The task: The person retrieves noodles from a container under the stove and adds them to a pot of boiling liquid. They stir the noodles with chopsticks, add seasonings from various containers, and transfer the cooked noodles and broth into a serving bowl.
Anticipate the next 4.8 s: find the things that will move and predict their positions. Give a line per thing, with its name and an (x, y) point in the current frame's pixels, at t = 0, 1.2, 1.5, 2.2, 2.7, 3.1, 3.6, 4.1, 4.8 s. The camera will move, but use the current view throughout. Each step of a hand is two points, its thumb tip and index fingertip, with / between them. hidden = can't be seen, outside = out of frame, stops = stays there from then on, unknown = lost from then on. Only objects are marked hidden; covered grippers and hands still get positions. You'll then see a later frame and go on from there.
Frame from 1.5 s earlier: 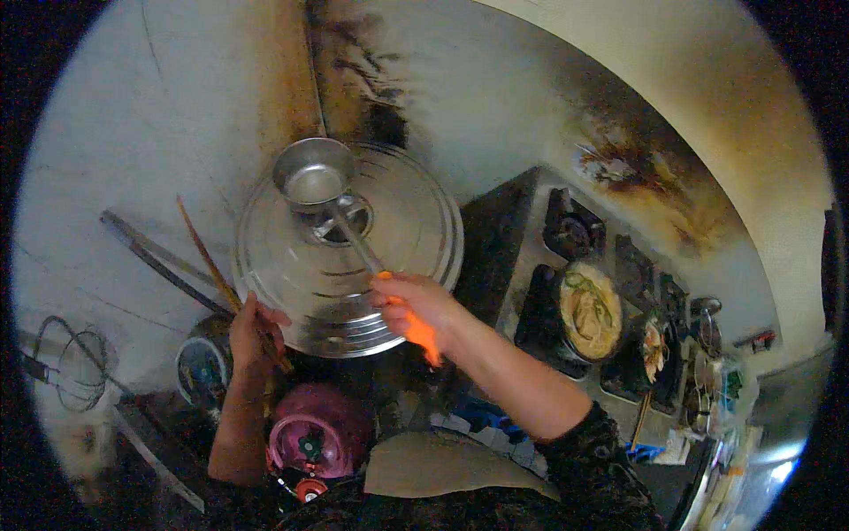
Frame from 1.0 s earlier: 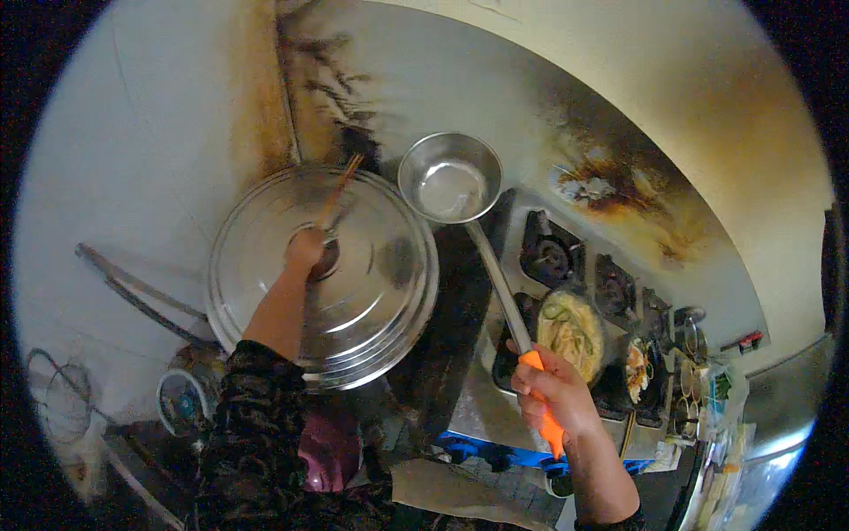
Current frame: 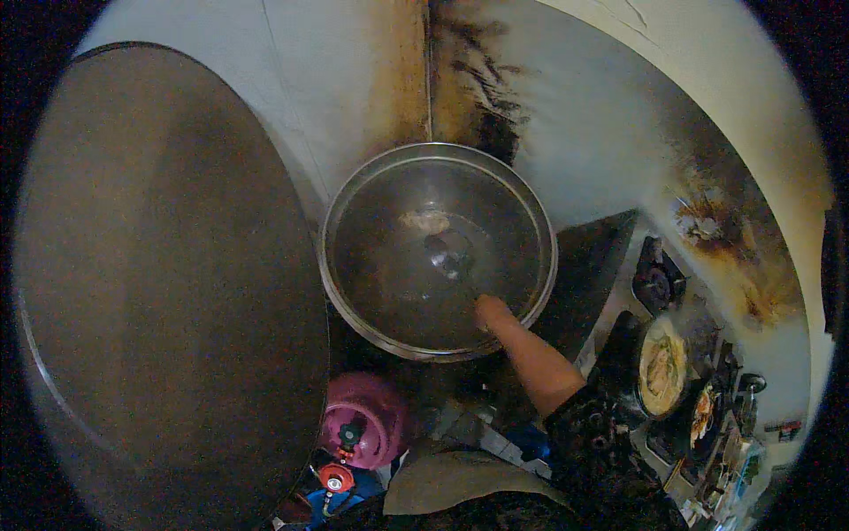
steel ladle with orange handle: (448, 254) (732, 242) (770, 331) (757, 415) (758, 430) (763, 420) (769, 412) (773, 413) (781, 409)
large round steel pot lid: (172, 292) (377, 241) (380, 230) (430, 266) stops
pair of long wooden chopsticks: hidden (359, 163) (385, 157) (537, 412) (640, 485) (631, 444) (609, 453) stops
left hand: (170, 191)/(198, 201) (357, 187)/(344, 203) (378, 192)/(367, 186) (532, 432)/(524, 428) (625, 492)/(605, 487) (618, 478)/(606, 490) (610, 476)/(605, 492) stops
right hand: (473, 319)/(478, 315) (715, 459)/(709, 449) (724, 514)/(721, 492) outside outside/(717, 518) (720, 524)/(722, 511) (720, 526)/(726, 507) stops

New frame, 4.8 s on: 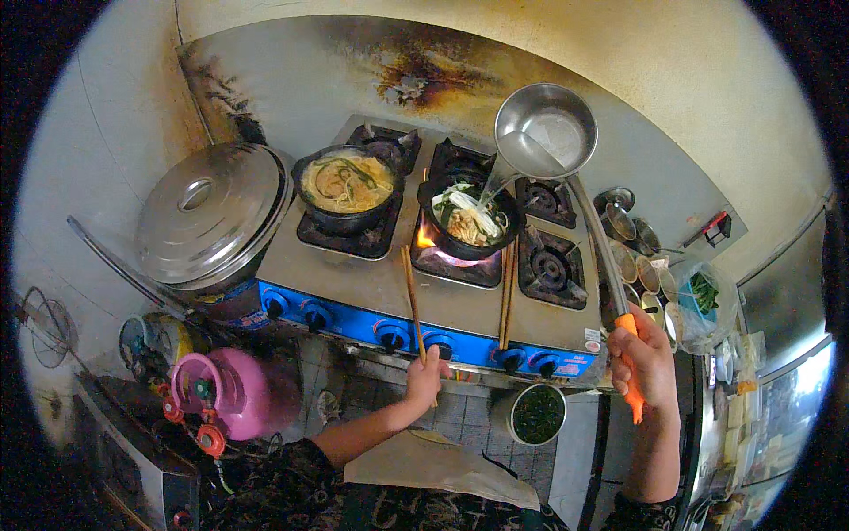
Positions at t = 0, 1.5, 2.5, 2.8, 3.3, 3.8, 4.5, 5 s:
steel ladle with orange handle: (547, 131) (430, 110) (179, 175) (179, 167) (193, 168) (196, 170) stops
pair of long wooden chopsticks: (417, 319) (366, 307) (182, 276) (176, 260) (174, 253) (258, 183) (410, 186) (418, 231)
left hand: (434, 347)/(446, 372) (390, 360)/(409, 362) (163, 248)/(194, 238) (160, 246)/(187, 232) (166, 252)/(185, 241) (169, 246)/(193, 245) (189, 249)/(201, 245) (185, 248)/(194, 248)
right hand: (620, 333)/(617, 306) (592, 331)/(569, 301) (191, 264)/(203, 254) (163, 272)/(169, 240) (170, 274)/(160, 259) (266, 190)/(258, 182) (448, 193)/(434, 181) (445, 225)/(450, 222)

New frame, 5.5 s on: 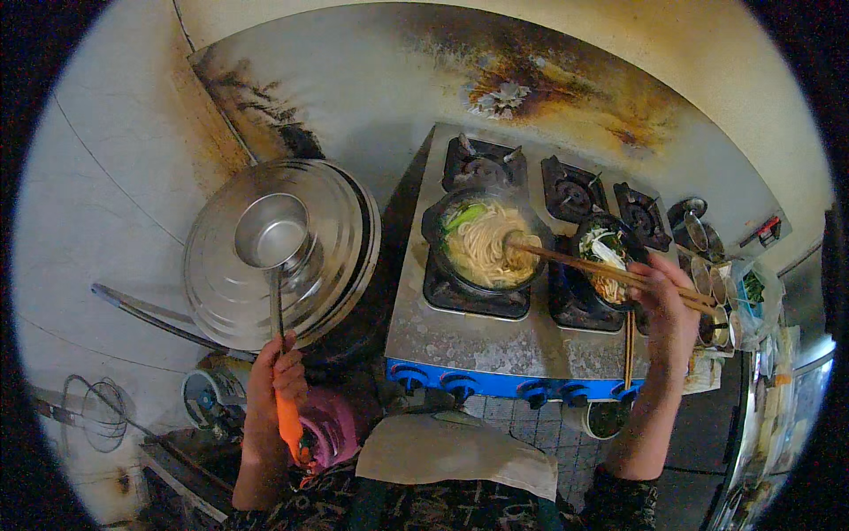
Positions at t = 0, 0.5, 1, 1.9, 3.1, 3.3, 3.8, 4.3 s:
steel ladle with orange handle: (272, 232) (273, 230) (270, 224) (417, 143) (458, 111) (409, 117) (224, 205) (226, 211)
pair of long wooden chopsticks: (613, 275) (576, 282) (604, 287) (598, 305) (611, 327) (617, 327) (621, 347) (553, 341)
left hand: (277, 337)/(290, 336) (277, 337)/(290, 336) (256, 354)/(268, 347) (289, 402)/(302, 371) (335, 362)/(337, 327) (299, 350)/(314, 329) (255, 273)/(250, 288) (294, 250)/(311, 253)
right hand: (660, 272)/(654, 255) (595, 277)/(589, 263) (643, 284)/(637, 270) (620, 301)/(611, 291) (649, 338)/(645, 324) (662, 346)/(658, 332) (651, 386)/(650, 373) (550, 373)/(546, 356)

